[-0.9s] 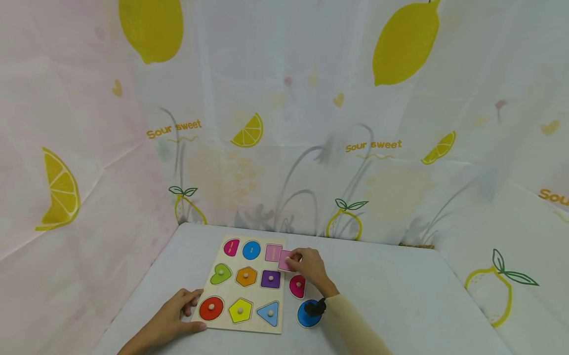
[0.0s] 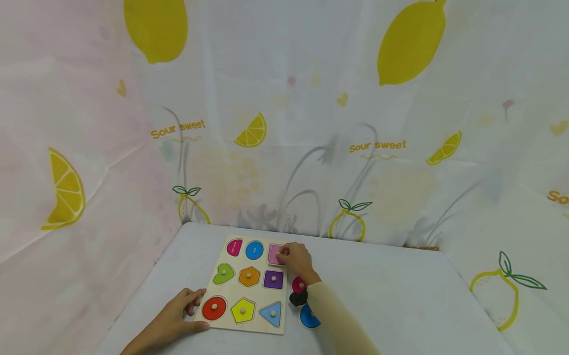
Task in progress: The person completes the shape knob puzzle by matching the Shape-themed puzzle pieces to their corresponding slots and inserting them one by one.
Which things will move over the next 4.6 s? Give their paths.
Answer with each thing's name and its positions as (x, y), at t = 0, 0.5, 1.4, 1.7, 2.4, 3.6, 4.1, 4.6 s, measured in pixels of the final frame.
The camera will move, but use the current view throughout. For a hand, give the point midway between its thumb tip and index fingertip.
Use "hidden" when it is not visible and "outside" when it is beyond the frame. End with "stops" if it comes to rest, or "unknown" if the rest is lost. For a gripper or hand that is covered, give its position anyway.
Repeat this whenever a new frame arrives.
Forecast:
blue oval puzzle piece: (310, 317) (310, 317) (310, 317) (310, 317) (310, 317) (312, 314) (313, 313) (313, 304)
right hand: (273, 255) (270, 253) (274, 253) (286, 260) (305, 293) (306, 318) (308, 315) (308, 305)

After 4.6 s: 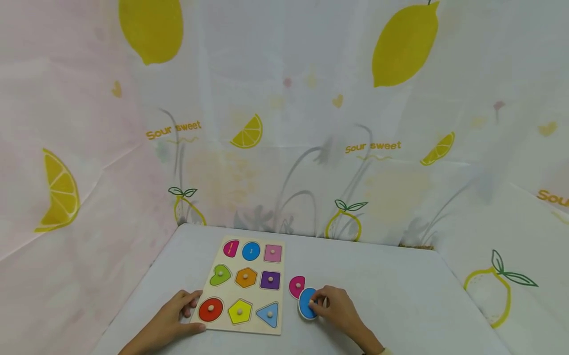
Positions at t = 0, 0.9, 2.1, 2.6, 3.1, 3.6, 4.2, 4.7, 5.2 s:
blue oval puzzle piece: (309, 304) (300, 288) (281, 274) (274, 270) (268, 265) (263, 260) (255, 256) (253, 253) (250, 251)
right hand: (305, 305) (296, 290) (276, 275) (269, 272) (263, 266) (259, 260) (251, 257) (248, 254) (247, 251)

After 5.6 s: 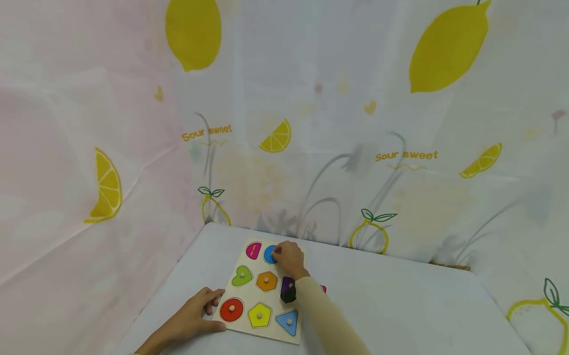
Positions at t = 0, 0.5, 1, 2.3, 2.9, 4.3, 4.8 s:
magenta semicircle puzzle piece: (323, 290) (323, 290) (323, 290) (318, 295) (318, 295) (302, 280) (290, 273)
right hand: (268, 254) (269, 255) (292, 264) (313, 296) (312, 296) (297, 281) (284, 275)

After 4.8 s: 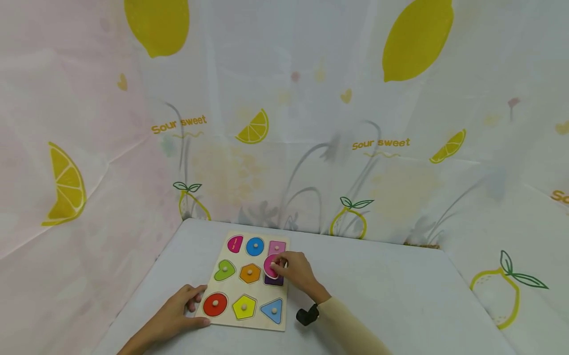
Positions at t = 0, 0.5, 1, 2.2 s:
magenta semicircle puzzle piece: (273, 265) (261, 262) (247, 255) (239, 248)
right hand: (268, 267) (254, 262) (241, 257) (233, 250)

